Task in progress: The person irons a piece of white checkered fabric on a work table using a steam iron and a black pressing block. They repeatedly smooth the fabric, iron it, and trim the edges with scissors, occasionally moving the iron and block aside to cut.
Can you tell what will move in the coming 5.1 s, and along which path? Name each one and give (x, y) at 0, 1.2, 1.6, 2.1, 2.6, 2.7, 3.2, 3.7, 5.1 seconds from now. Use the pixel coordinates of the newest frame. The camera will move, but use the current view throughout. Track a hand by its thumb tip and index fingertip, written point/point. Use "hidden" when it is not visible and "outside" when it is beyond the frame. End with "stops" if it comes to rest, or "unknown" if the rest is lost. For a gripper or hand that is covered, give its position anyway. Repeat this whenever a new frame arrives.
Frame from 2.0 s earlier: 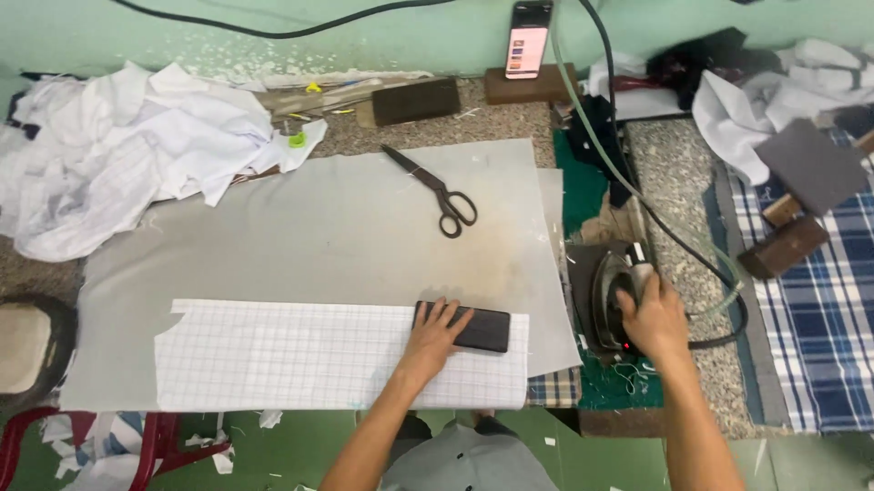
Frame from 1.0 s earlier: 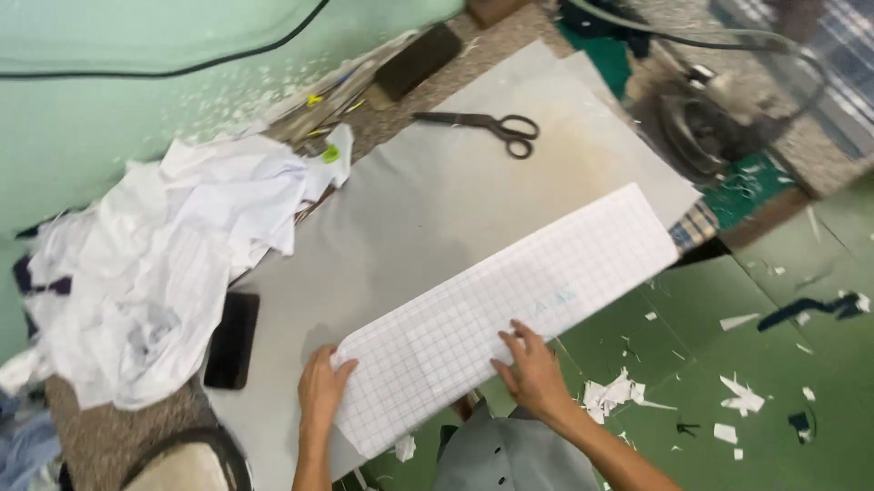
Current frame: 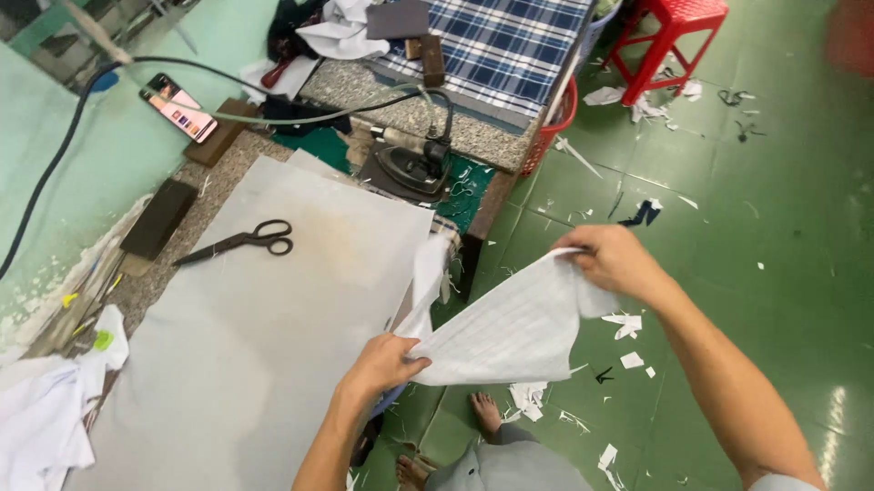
white checkered fabric piece: (492, 327) (326, 420) (333, 425) (354, 381) (359, 387) (363, 390) (341, 415) (341, 415) (323, 407)
steam iron: (410, 166) (410, 166) (410, 166) (410, 166) (410, 166) (410, 166) (410, 166) (410, 166) (267, 400)
left hand: (425, 367)/(416, 362) outside outside outside outside outside outside outside (366, 343)/(353, 355)
right hand: (566, 263)/(554, 252) (366, 302)/(360, 275) (400, 332)/(377, 305) (375, 337)/(349, 318) (400, 263)/(407, 236) (409, 266)/(417, 240) (426, 300)/(426, 275) (414, 187)/(413, 151) (242, 438)/(236, 416)

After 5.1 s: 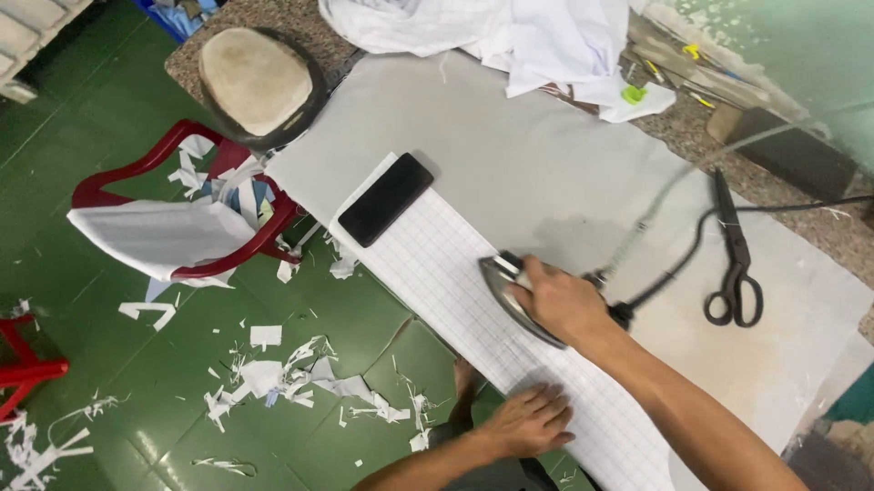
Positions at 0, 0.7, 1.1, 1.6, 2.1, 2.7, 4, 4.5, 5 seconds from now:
black pressing block: (386, 199) (386, 199) (386, 199) (386, 199) (386, 199) (386, 199) (540, 325) (660, 443) (671, 447)
steam iron: (535, 297) (546, 318) (603, 372) (563, 334) (610, 367) (683, 435) (705, 463) outside outside
left hand: (577, 434)/(563, 407) (702, 484)/(664, 426) outside/(683, 441) outside/(687, 444) outside/(691, 446) outside (530, 354)/(567, 327) (649, 470)/(686, 439) (662, 470)/(698, 439)
right hand: (508, 286)/(529, 270) (520, 300)/(544, 298) (579, 360)/(605, 356) (540, 322)/(569, 317) (590, 351)/(618, 348) (674, 426)/(694, 424) (690, 451)/(711, 453) outside (803, 454)/(836, 439)

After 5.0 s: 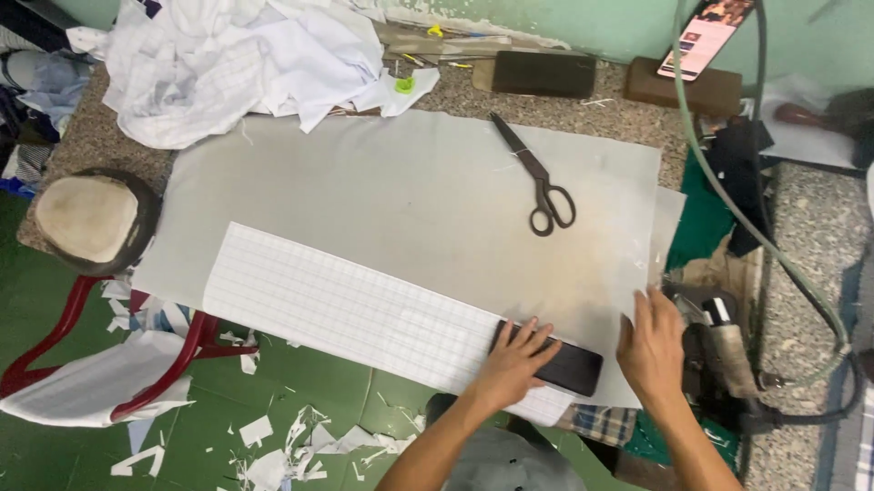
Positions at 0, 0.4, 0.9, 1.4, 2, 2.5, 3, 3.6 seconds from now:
black pressing block: (546, 359) (542, 361) (528, 307) (506, 227) (506, 227) (506, 227) (506, 227) (506, 194)
large black scissors: (537, 175) (540, 182) (648, 366) (650, 480) (571, 433) (555, 426) (611, 443) (615, 401)
left hand: (544, 381)/(561, 341) (539, 386)/(553, 345) (513, 324)/(532, 300) (561, 405)/(554, 399) (537, 397)/(537, 391) (537, 399)/(537, 393) (531, 400)/(531, 383) (527, 231)/(532, 199)
right hand: (625, 314)/(636, 289) (547, 230)/(549, 196) (642, 408)/(640, 372) outside (577, 475)/(559, 471) (548, 459)/(543, 451) (597, 485)/(587, 460) (590, 438)/(589, 424)

